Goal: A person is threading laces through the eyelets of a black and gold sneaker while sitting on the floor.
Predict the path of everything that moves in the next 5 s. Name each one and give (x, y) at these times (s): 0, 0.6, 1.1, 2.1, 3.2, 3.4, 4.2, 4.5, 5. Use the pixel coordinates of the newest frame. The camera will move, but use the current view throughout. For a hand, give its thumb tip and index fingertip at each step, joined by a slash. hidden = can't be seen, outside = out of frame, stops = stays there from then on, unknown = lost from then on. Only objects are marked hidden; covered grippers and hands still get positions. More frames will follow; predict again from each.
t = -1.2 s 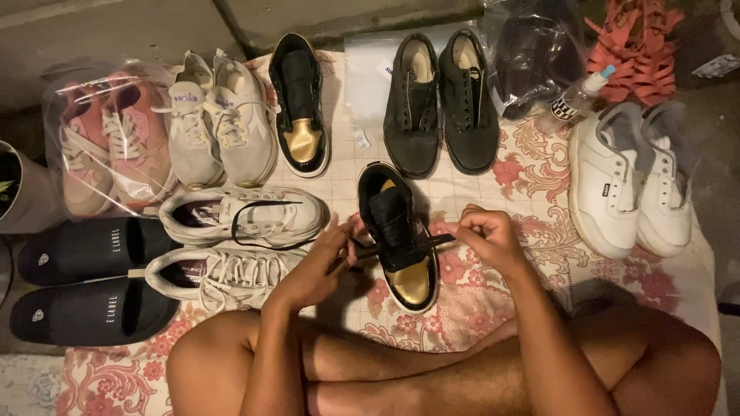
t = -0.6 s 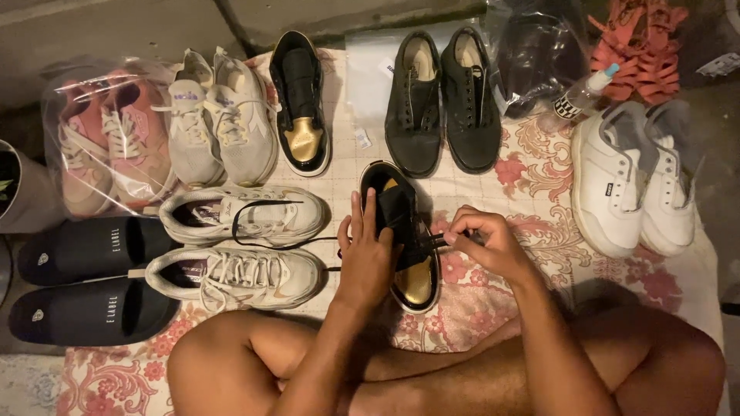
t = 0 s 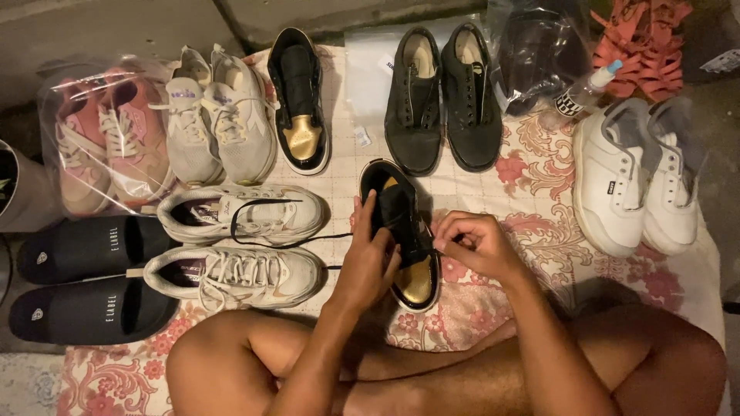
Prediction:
black shoelace: (407, 250) (394, 250) (386, 250) (340, 254) (390, 254) (391, 255) (336, 256) (338, 254) (392, 254)
left hand: (398, 246)/(389, 246) (373, 255)/(371, 251) (342, 263)/(333, 262) (409, 243)/(403, 237) (378, 253)/(380, 249) (373, 259)/(373, 240) (401, 251)/(397, 234) (398, 246)/(394, 236) (386, 255)/(380, 244)
right hand: (436, 247)/(443, 251) (428, 246)/(435, 246) (430, 244)/(433, 243) (422, 255)/(431, 253) (415, 255)/(416, 252) (414, 253)/(415, 250) (409, 253)/(411, 255) (410, 253)/(415, 254) (412, 247)/(416, 250)

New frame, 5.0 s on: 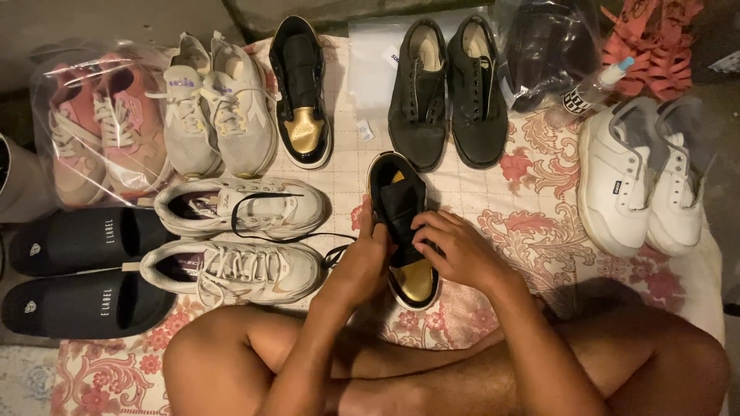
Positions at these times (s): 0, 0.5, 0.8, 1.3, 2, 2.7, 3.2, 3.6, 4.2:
black shoelace: (395, 250) (395, 250) (395, 250) (393, 248) (394, 249) (394, 250) (350, 262) (402, 253) (403, 253)
left hand: (389, 251)/(383, 239) (377, 253)/(380, 226) (379, 247)/(377, 239) (379, 240)/(373, 238) (370, 247)/(370, 241) (378, 252)/(370, 231) (432, 270)/(416, 260) (395, 244)/(386, 254) (391, 249)/(387, 260)
right hand: (416, 244)/(420, 247) (416, 245)/(416, 243) (415, 241)/(416, 242) (421, 225)/(430, 209) (413, 229)/(424, 197) (425, 228)/(431, 232) (433, 256)/(423, 252) (430, 240)/(425, 241) (427, 238)/(425, 241)

